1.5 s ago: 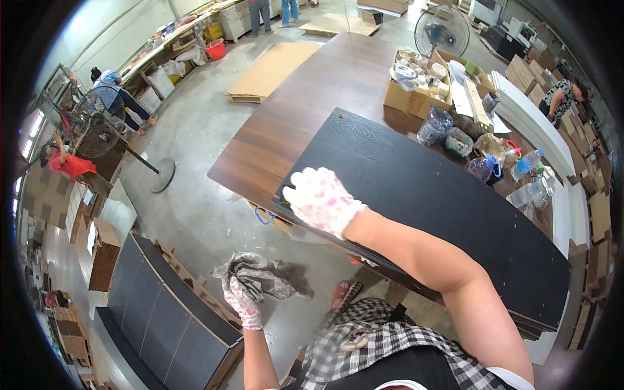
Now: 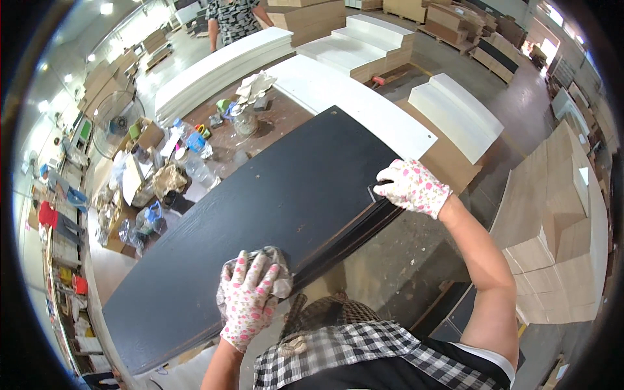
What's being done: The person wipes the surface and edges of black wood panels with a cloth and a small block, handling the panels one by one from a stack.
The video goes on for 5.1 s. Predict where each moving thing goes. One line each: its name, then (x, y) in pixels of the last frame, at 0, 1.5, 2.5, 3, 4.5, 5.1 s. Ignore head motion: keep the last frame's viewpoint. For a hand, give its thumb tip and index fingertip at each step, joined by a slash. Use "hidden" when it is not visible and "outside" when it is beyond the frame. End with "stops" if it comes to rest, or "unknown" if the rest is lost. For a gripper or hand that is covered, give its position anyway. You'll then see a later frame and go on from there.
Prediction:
grey stained cloth: (265, 271) (148, 322) (234, 227) (372, 187) (149, 256) (149, 267)
small sanding block: (376, 191) (241, 199) (362, 189) (440, 200) (233, 169) (241, 187)
black wood panel: (258, 219) (258, 219) (258, 219) (258, 219) (262, 263) (268, 278)
left hand: (272, 299)/(276, 266) (155, 331)/(140, 319) (243, 246)/(243, 219) (353, 183)/(363, 165) (149, 262)/(144, 252) (155, 274)/(151, 266)
right hand: (392, 194)/(380, 190) (255, 209)/(244, 196) (367, 199)/(368, 182) (442, 207)/(447, 194) (240, 175)/(234, 153) (247, 190)/(237, 165)

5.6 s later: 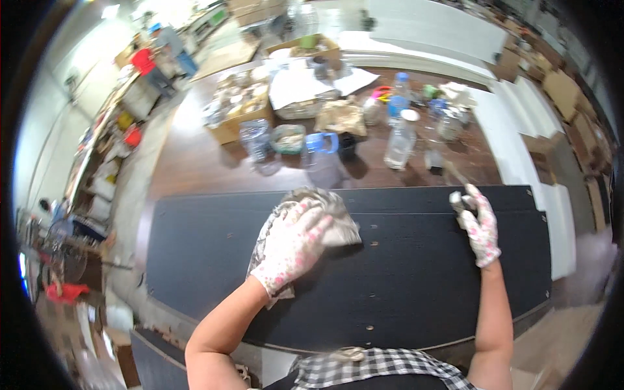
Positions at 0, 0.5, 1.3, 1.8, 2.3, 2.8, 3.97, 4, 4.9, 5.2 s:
grey stained cloth: (317, 222) (157, 246) (203, 259) (203, 259) (242, 261) (311, 270) (538, 221) (536, 217) (229, 207) (153, 198)
small sanding block: (459, 205) (392, 210) (167, 206) (264, 209) (299, 214) (380, 213) (558, 255) (557, 254) (500, 233) (477, 235)
left hand: (314, 244)/(324, 217) (154, 215)/(155, 205) (208, 288)/(206, 259) (203, 287)/(203, 260) (232, 288)/(242, 265) (289, 300)/(316, 275) (529, 249)/(540, 227) (536, 245)/(544, 222) (236, 226)/(235, 204) (155, 208)/(155, 197)
right hand: (463, 214)/(468, 188) (403, 222)/(402, 201) (170, 207)/(171, 199) (274, 216)/(271, 200) (311, 223)/(310, 205) (392, 222)/(388, 205) (560, 257)/(561, 246) (560, 260)/(562, 249) (504, 247)/(507, 225) (483, 246)/(488, 218)

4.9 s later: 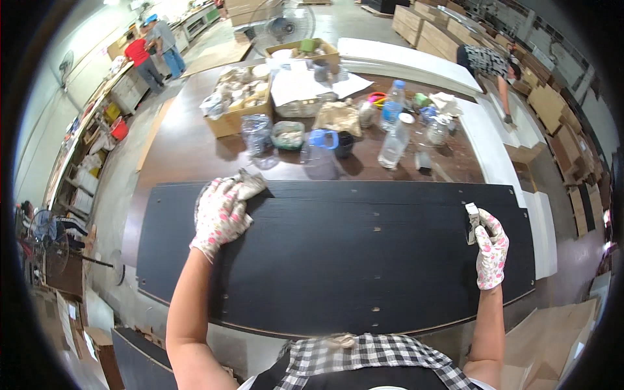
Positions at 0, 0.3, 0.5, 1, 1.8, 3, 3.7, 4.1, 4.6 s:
grey stained cloth: (237, 191) (155, 183) (117, 188) (342, 198) (535, 224) (303, 288) (265, 129) (268, 88) (299, 146)
small sanding block: (473, 218) (453, 219) (467, 215) (526, 238) (536, 306) (437, 202) (516, 234) (554, 251) (531, 287)
black wood panel: (346, 261) (346, 261) (346, 261) (346, 261) (346, 261) (346, 261) (327, 220) (341, 171) (373, 218)
left hand: (243, 209)/(242, 189) (157, 193)/(157, 182) (132, 188)/(133, 184) (341, 222)/(351, 199) (528, 230)/(532, 224) (341, 302)/(352, 280) (398, 184)/(373, 156) (372, 94)/(343, 75) (337, 145)/(330, 141)
right hand: (476, 230)/(479, 212) (458, 227)/(462, 205) (476, 222)/(478, 204) (527, 242)/(531, 230) (542, 310)/(545, 300) (445, 206)/(442, 181) unknown

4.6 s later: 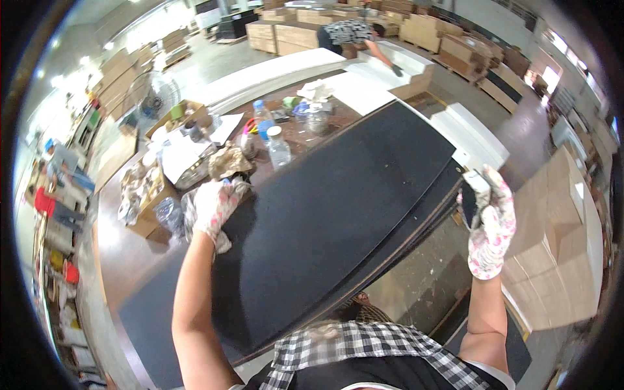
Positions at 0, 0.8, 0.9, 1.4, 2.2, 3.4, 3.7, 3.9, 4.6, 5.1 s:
grey stained cloth: (207, 210) (320, 179) (322, 194) (389, 127) (414, 141) (381, 157) (219, 250) (280, 222) (112, 331) (142, 358)
small sanding block: (473, 197) (425, 179) (431, 174) (435, 176) (490, 191) (453, 155) (451, 155) (444, 146) (358, 188) (322, 187)
black wood panel: (307, 229) (294, 257) stops
left hand: (235, 191)/(229, 190) (327, 198)/(327, 177) (336, 204)/(334, 180) (424, 141)/(422, 133) (435, 169)/(441, 153) (418, 163)/(409, 141) (239, 227)/(233, 221) (310, 217)/(305, 201) (116, 327)/(110, 320) (153, 364)/(150, 360)
right hand: (483, 205)/(484, 171) (430, 185)/(429, 168) (435, 180)/(434, 164) (448, 178)/(439, 167) (498, 195)/(496, 189) (458, 154)/(457, 144) (457, 153)/(457, 142) (449, 146)/(447, 132) (361, 178)/(353, 167) (326, 182)/(319, 168)

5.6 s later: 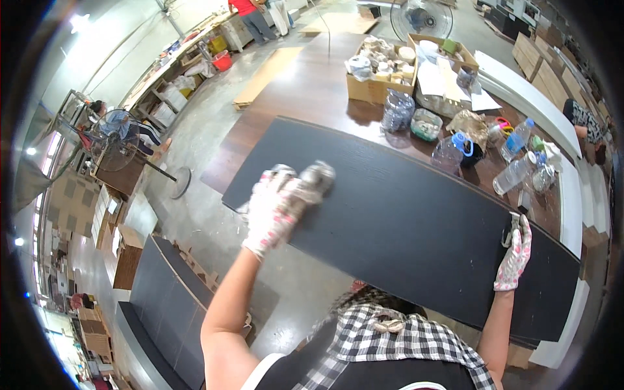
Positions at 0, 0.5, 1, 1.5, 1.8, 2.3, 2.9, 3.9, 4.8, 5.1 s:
grey stained cloth: (300, 187) (375, 185) (380, 240) (382, 243) (376, 240) (374, 241) (373, 242) (388, 247) (385, 249) (377, 247)
small sanding block: (511, 228) (512, 227) (461, 175) (319, 123) (279, 106) (280, 109) (276, 119) (456, 174) (363, 136) (314, 125)
left hand: (306, 204)/(306, 181) (375, 203)/(384, 178) (364, 262)/(393, 232) (373, 267)/(391, 235) (370, 272)/(396, 230) (373, 267)/(395, 227) (371, 271)/(397, 227) (363, 273)/(390, 238) (363, 272)/(385, 242) (357, 271)/(384, 237)
right hand: (517, 230)/(522, 215) (512, 233)/(521, 219) (466, 185)/(468, 171) (323, 128)/(326, 119) (276, 110)/(285, 106) (281, 111)/(286, 107) (278, 121)/(287, 118) (458, 183)/(460, 171) (366, 142)/(370, 134) (315, 131)/(320, 125)

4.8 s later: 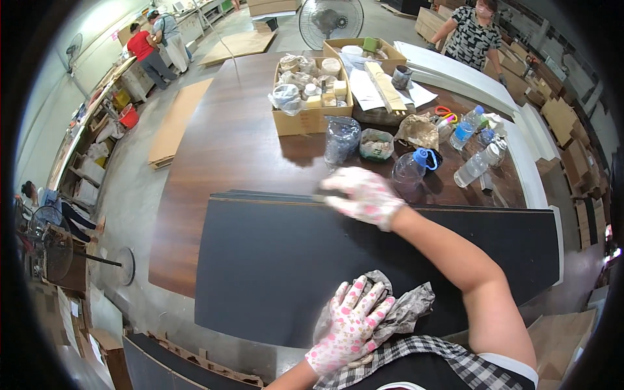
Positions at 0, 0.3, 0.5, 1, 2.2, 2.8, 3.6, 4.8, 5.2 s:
grey stained cloth: (392, 305) (384, 308) (388, 305) (395, 304) (494, 251) (534, 233) (499, 206) (258, 178) (270, 174)
small sanding block: (322, 194) (258, 196) (407, 197) (487, 203) (550, 206) (559, 238) (560, 244) (550, 214) (526, 217)
black wood panel: (375, 268) (375, 268) (375, 268) (375, 268) (375, 268) (375, 268) (375, 268) (435, 269) (428, 274)
left hand: (380, 333)/(391, 301) (374, 335)/(389, 297) (375, 336)/(389, 298) (372, 334)/(394, 296) (485, 273)/(498, 243) (531, 243)/(539, 224) (494, 208)/(492, 201) (239, 186)/(237, 173) (254, 182)/(249, 168)
right hand: (329, 201)/(327, 187) (262, 205)/(264, 192) (413, 205)/(410, 192) (487, 208)/(488, 202) (551, 211)/(550, 209) (559, 243)/(561, 235) (562, 246)/(565, 240) (547, 217)/(550, 214) (526, 219)/(530, 215)

